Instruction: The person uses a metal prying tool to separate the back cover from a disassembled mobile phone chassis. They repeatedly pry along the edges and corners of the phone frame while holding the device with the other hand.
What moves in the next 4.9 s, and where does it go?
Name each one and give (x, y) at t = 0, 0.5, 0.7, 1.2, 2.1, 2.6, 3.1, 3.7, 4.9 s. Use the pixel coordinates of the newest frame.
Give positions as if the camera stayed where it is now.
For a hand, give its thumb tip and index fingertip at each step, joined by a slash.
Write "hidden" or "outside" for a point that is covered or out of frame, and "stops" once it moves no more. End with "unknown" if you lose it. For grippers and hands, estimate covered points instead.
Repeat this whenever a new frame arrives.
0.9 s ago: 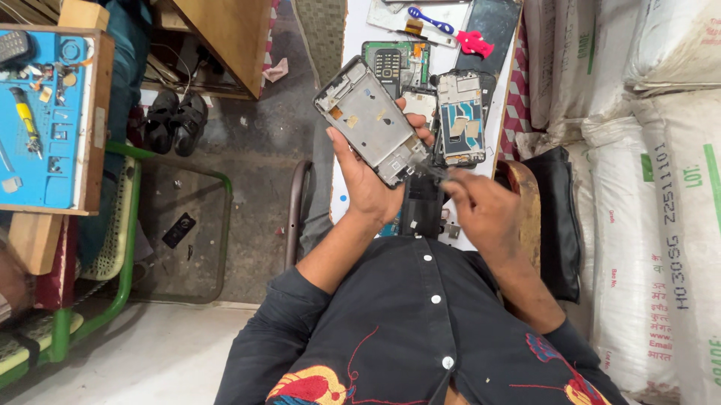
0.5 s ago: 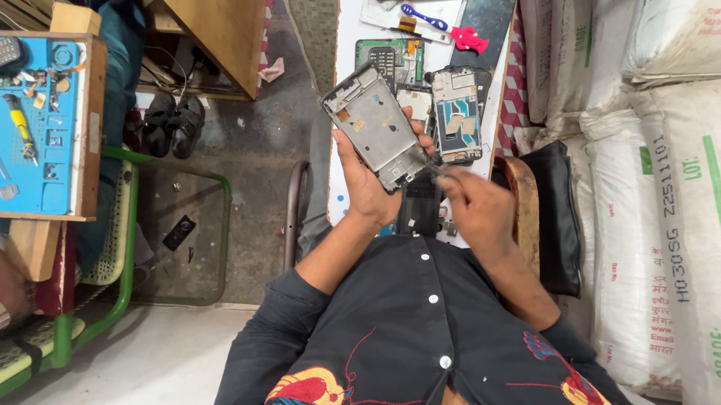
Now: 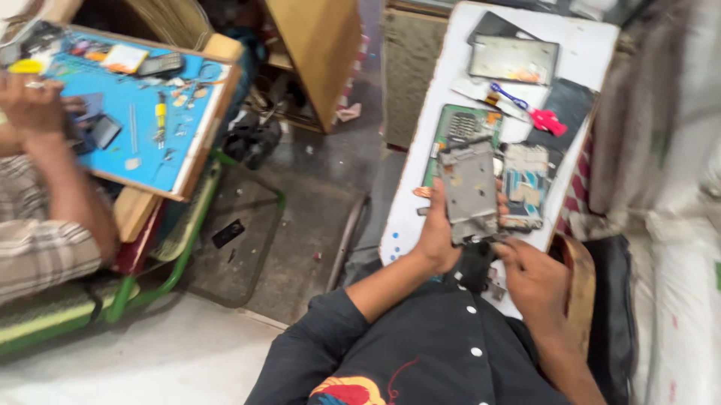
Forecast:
silver phone chassis: (470, 191) (479, 199) (482, 200) (479, 204) (494, 209) (494, 235) (481, 234) (490, 244) (480, 241)
dark metal prying tool: (491, 242) (476, 244) (504, 241) (498, 224) (516, 219) (522, 225) (497, 239) (528, 217) (540, 230)
left hand: (431, 176)/(496, 181) (440, 185)/(499, 192) (448, 186)/(505, 198) (450, 186)/(504, 199) (465, 198)/(508, 219) (476, 217)/(493, 202) (460, 219)/(484, 207) (462, 228)/(493, 218) (459, 217)/(479, 216)
right hand: (491, 249)/(500, 240) (493, 252)/(499, 244) (503, 245)/(510, 237) (504, 247)/(510, 241) (517, 240)/(524, 235) (524, 243)/(533, 236) (506, 242)/(518, 235) (537, 231)/(545, 228) (527, 245)/(510, 240)

